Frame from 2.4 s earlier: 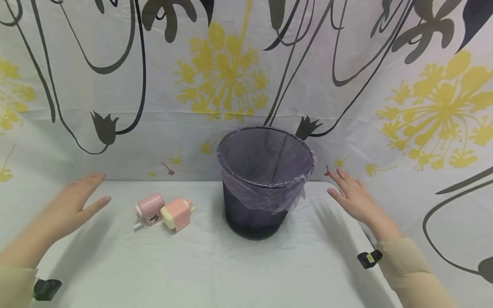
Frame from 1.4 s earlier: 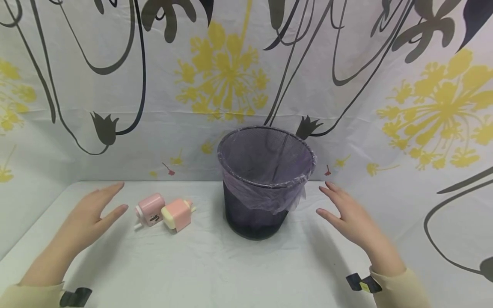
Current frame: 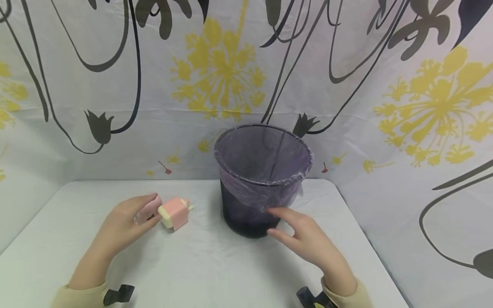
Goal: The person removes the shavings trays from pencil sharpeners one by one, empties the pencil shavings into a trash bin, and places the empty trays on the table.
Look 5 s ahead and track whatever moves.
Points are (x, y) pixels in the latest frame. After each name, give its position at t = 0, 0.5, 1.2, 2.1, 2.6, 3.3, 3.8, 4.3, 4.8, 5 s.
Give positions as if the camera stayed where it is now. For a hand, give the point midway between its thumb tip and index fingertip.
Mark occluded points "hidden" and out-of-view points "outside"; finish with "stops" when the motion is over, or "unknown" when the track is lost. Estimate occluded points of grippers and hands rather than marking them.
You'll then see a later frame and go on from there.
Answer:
pink and cream pencil sharpener: (174, 213) (174, 213) (174, 213) (175, 213) (174, 213) (181, 219) (187, 221) (194, 226) (201, 232) (203, 234)
left hand: (161, 208) (170, 210) (174, 209) (173, 209) (171, 207) (175, 209) (181, 210) (187, 215) (193, 222) (195, 225)
right hand: (272, 221) (251, 226) (233, 221) (225, 227) (223, 229) (222, 227) (222, 229) (222, 233) stops

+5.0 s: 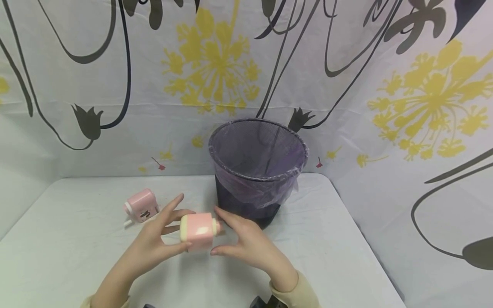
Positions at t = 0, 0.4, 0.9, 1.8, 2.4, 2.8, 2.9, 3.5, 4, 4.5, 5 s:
pink and cream pencil sharpener: (198, 231) (203, 234) (208, 238) (217, 242) (223, 244) stops
left hand: (190, 221) (195, 227) (201, 231) (208, 239) (216, 247) (220, 254) (220, 255) (220, 255) (219, 255) (218, 255) (218, 251)
right hand: (218, 231) (217, 235) (216, 243) (227, 245) (231, 246) stops

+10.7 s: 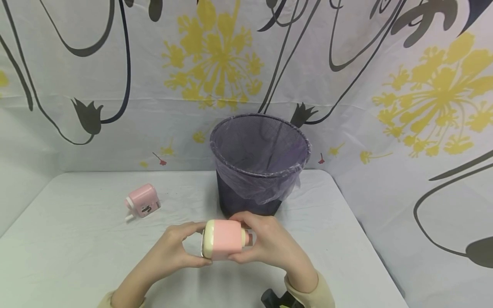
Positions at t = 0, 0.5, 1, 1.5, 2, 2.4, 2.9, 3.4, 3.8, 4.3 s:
pink and cream pencil sharpener: (225, 239) (225, 239) (225, 239) (225, 239) (226, 238) (227, 238) (235, 232) (237, 231) (241, 229) (241, 228)
clear shavings tray: (203, 243) (203, 243) (203, 243) (202, 243) (202, 243) (202, 242) (203, 237) (202, 235) (201, 233) (197, 231)
right hand: (234, 242) (235, 241) (235, 241) (235, 241) (235, 241) (236, 241) (244, 236) (246, 233) stops

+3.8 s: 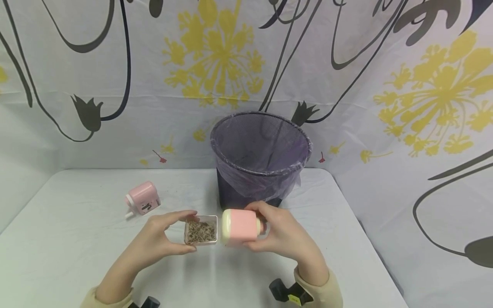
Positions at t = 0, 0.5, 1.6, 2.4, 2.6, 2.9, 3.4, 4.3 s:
pink and cream pencil sharpener: (241, 227) (242, 226) (233, 232) (230, 234) (229, 236) (225, 239) (224, 241) (223, 242)
clear shavings tray: (201, 230) (198, 229) (194, 225) stops
right hand: (249, 229) (249, 229) (241, 234) (238, 237) (236, 239) (233, 241) (231, 242) (230, 243)

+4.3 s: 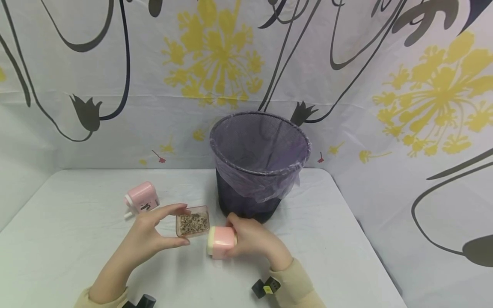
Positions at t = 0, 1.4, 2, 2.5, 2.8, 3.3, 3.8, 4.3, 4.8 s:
clear shavings tray: (193, 222) (187, 204) (186, 187) (182, 172) (182, 163) (183, 151) (191, 141) (197, 136) (205, 132)
left hand: (192, 225) (184, 208) (185, 190) (180, 175) (182, 166) (182, 153) (192, 141) (197, 135) (206, 130)
right hand: (229, 243) (252, 224) (288, 201) (310, 174) (318, 159) (318, 143) (316, 136) (310, 138) (309, 140)

